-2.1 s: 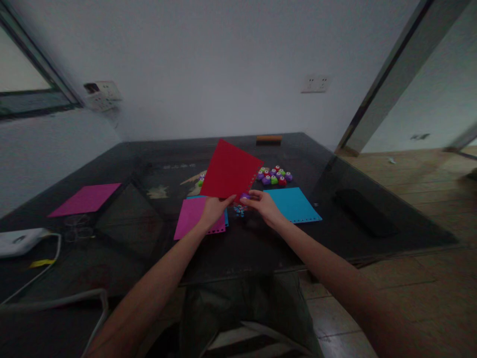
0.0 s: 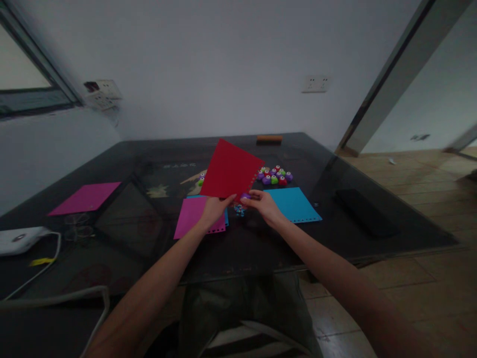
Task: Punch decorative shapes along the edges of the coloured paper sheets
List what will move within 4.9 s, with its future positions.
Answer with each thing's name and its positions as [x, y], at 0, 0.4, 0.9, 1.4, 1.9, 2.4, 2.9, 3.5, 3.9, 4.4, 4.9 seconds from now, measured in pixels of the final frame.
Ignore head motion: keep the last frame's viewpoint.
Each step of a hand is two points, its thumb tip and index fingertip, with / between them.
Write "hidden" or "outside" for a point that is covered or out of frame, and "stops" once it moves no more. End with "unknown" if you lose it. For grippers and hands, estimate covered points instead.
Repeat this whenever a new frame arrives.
right hand: [240, 200]/[243, 195] [240, 200]/[242, 195] [241, 200]/[243, 195] [240, 200]/[243, 195] [242, 200]/[243, 194] [242, 200]/[243, 193] [242, 200]/[241, 193] [240, 200]/[240, 194] [239, 200]/[241, 195] [240, 202]/[241, 193] [245, 190]/[242, 195]

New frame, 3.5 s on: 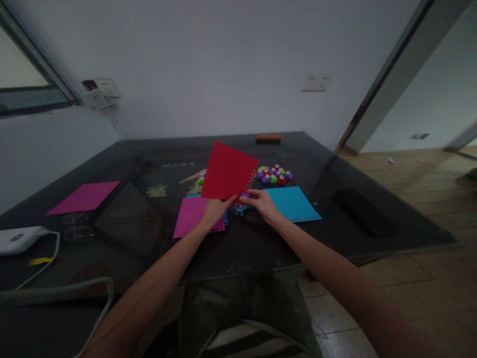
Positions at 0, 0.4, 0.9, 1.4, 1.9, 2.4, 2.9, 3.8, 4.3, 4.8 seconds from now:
purple craft punch: [244, 197] [243, 197] [244, 197] [244, 195] [249, 191] [247, 196] [248, 193] [277, 156] [284, 161] [279, 166]
right hand: [239, 199]/[240, 194] [239, 199]/[240, 194] [239, 202]/[240, 192] [245, 189]/[241, 195] [253, 182]/[244, 195] [247, 186]/[245, 198] [244, 194]/[241, 189] [271, 158]/[271, 153] [283, 163]/[282, 160] [280, 165]/[278, 165]

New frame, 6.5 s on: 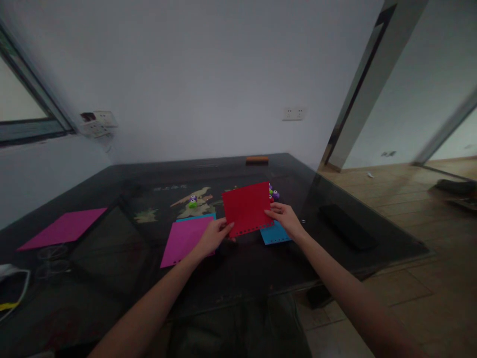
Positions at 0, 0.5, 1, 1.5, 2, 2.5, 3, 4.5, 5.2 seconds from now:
red paper sheet: [248, 208] [246, 206] [247, 204] [246, 205] [247, 205] [248, 204] [247, 204] [281, 215] [278, 220]
left hand: [236, 223]/[238, 228] [238, 229]/[238, 224] [236, 228]/[235, 230] [236, 225]/[233, 232] [238, 228]/[236, 232] [238, 227]/[237, 229] [237, 226]/[237, 231] [254, 222]/[259, 220] [260, 229]/[263, 224]
right hand: [265, 211]/[265, 209] [263, 211]/[265, 210] [265, 210]/[267, 209] [265, 211]/[266, 209] [265, 211]/[266, 209] [266, 211]/[267, 209] [266, 211]/[268, 208] [293, 213]/[294, 209] [291, 215]/[291, 211]

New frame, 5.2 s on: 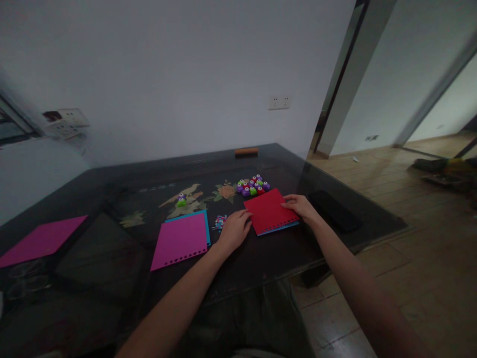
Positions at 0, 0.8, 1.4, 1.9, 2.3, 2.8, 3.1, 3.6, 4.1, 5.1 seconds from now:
pink punched paper sheet: [181, 240] [181, 240] [181, 240] [181, 240] [181, 240] [181, 240] [181, 240] [181, 240] [178, 240] [175, 232]
right hand: [281, 205]/[281, 200] [283, 206]/[282, 200] [286, 205]/[284, 200] [285, 207]/[283, 201] [285, 206]/[282, 202] [284, 205]/[283, 200] [284, 204]/[283, 200] [254, 190]/[251, 188] [193, 221]/[196, 213] [189, 217]/[194, 203]

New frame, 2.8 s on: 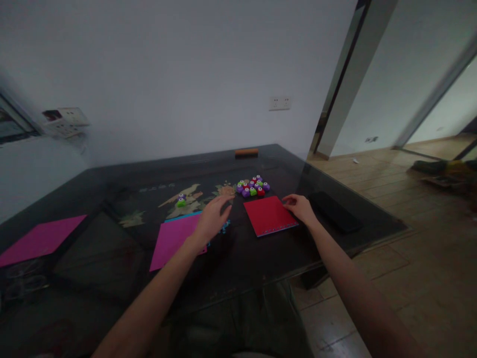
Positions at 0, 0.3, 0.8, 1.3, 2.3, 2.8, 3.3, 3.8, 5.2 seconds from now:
pink punched paper sheet: [177, 240] [177, 240] [177, 240] [178, 241] [176, 232] [185, 217] [216, 208] [217, 205] [223, 197]
left hand: [230, 207]/[235, 199] [185, 208]/[188, 202] [172, 214]/[173, 213] [174, 230]/[172, 221] [165, 217]/[164, 218] [170, 204]/[171, 203] [204, 217]/[201, 226] [204, 216]/[203, 224] [182, 206]/[182, 199]
right hand: [284, 206]/[283, 201] [284, 205]/[283, 202] [254, 191]/[251, 189] [192, 222]/[196, 214] [189, 218]/[194, 204] [203, 216]/[207, 218] [227, 213]/[226, 207] [229, 215]/[227, 209] [232, 207]/[232, 201]

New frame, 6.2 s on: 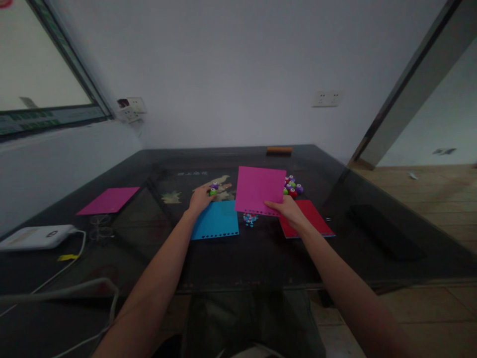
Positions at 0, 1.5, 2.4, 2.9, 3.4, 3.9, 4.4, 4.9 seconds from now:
pink punched paper sheet: [260, 191] [260, 191] [269, 182] [279, 173] [278, 174] [276, 174] [275, 174] [272, 177]
green craft punch: [213, 192] [214, 192] [232, 193] [249, 194] stops
right hand: [264, 202]/[265, 195] [265, 202]/[265, 196] [271, 195]/[272, 188] [279, 189]/[281, 182] [278, 189]/[279, 183] [277, 189]/[278, 182] [276, 190]/[277, 184] [275, 191]/[275, 186]

